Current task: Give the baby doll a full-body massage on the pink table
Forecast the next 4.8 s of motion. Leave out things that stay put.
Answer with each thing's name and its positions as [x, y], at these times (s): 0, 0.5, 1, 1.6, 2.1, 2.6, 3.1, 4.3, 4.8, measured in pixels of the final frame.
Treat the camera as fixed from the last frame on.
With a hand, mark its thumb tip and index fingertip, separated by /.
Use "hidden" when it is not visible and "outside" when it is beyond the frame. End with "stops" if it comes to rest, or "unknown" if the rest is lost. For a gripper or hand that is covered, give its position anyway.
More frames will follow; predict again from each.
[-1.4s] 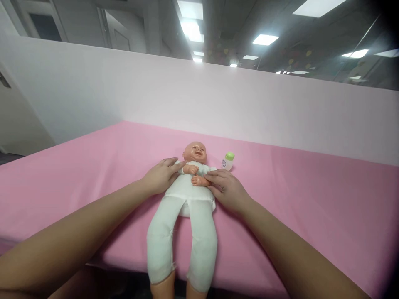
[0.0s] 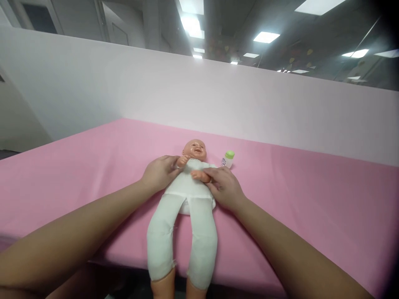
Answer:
left hand: [182, 168]/[181, 161] [182, 169]/[186, 161] [159, 157]/[157, 154] [174, 159]/[173, 154] [181, 169]/[186, 163] [160, 155]/[158, 153] [159, 155]/[159, 155] [161, 155]/[159, 154] [156, 151]/[154, 152]
right hand: [210, 180]/[203, 170] [210, 179]/[204, 171] [230, 169]/[236, 165] [222, 171]/[227, 157] [207, 183]/[200, 177] [234, 163]/[240, 160] [233, 168]/[240, 164] [233, 165]/[240, 160] [232, 169]/[240, 164]

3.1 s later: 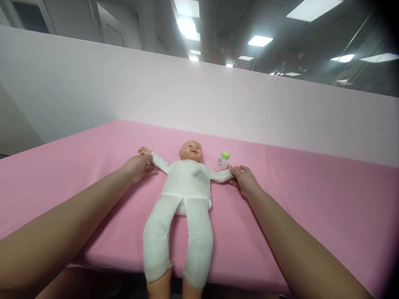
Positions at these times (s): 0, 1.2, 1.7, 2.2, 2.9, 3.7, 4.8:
left hand: [155, 157]/[155, 157] [157, 156]/[156, 156] [152, 153]/[151, 153] [144, 154]/[136, 150] [137, 235]/[131, 204] [143, 294]/[136, 252] [151, 236]/[148, 206]
right hand: [229, 169]/[236, 164] [229, 165]/[236, 161] [228, 169]/[236, 165] [227, 168]/[234, 163] [227, 169]/[233, 163] [215, 171]/[220, 163] [220, 168]/[223, 159]

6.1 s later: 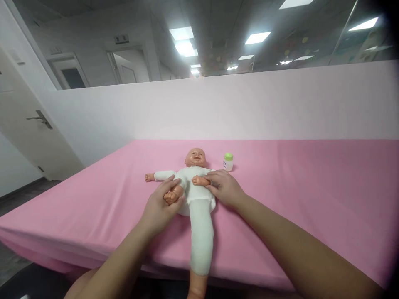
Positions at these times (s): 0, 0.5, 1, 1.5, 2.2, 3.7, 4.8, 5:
left hand: [182, 197]/[179, 181] [170, 216]/[166, 195] [149, 262]/[147, 234] [170, 212]/[166, 193] [179, 210]/[175, 190] [185, 195]/[183, 179] [154, 224]/[147, 202] [171, 200]/[163, 183]
right hand: [207, 184]/[203, 181] [219, 173]/[220, 166] unknown

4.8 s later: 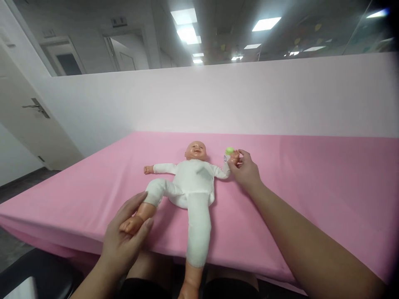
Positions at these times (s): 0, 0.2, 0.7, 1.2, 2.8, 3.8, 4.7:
left hand: [151, 216]/[145, 194] [169, 193]/[162, 176] [173, 196]/[166, 177] [152, 255]/[147, 229] [157, 258]/[154, 230] [187, 188]/[182, 170] [156, 265]/[151, 234]
right hand: [229, 163]/[237, 152] [209, 174]/[208, 169] [214, 171]/[212, 164] [237, 167]/[242, 165] [240, 160]/[248, 153] [206, 178]/[197, 171] [237, 162]/[243, 158]

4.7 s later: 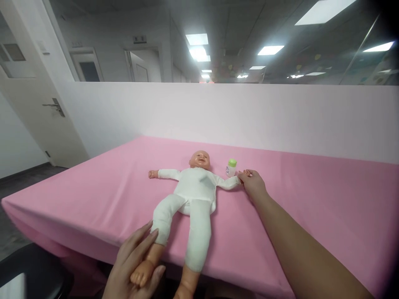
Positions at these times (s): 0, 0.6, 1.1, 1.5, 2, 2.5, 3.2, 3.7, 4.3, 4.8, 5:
baby doll in white outfit: [195, 192] [196, 192] [196, 191] [197, 193] [198, 193] [187, 190] [188, 190] [185, 190] [182, 190] [187, 194] [186, 192]
left hand: [156, 268]/[154, 235] [150, 244]/[148, 221] [172, 160]/[173, 156] [164, 178]/[165, 166] [165, 168]/[161, 160] [180, 165]/[183, 163] [188, 175]/[194, 168] [171, 160]/[173, 164] [179, 163]/[181, 163] [187, 176]/[192, 168] [184, 169]/[185, 165]
right hand: [239, 173]/[245, 171] [238, 179]/[240, 182] [239, 179]/[245, 177] [239, 178]/[246, 176] [233, 204]/[241, 187] [171, 293]/[185, 255] [194, 200]/[196, 187] [195, 258]/[196, 238] [193, 254]/[194, 234] [192, 201]/[193, 188] [194, 203]/[197, 191]

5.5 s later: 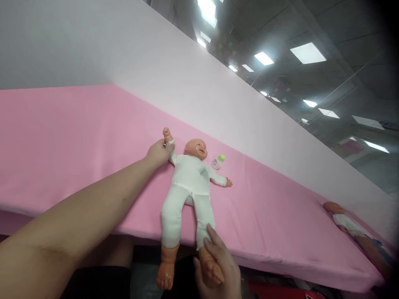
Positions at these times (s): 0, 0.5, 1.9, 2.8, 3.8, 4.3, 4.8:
left hand: [173, 144]/[169, 148] [182, 153]/[181, 150] [172, 144]/[169, 141] [189, 161]/[192, 154] [186, 155]/[185, 145] [189, 164]/[194, 156] unknown
right hand: [200, 258]/[205, 240] [207, 236]/[215, 219] [200, 261]/[208, 243] [199, 204]/[202, 189] [207, 238]/[213, 218] [197, 202]/[202, 188] [207, 239]/[211, 219]

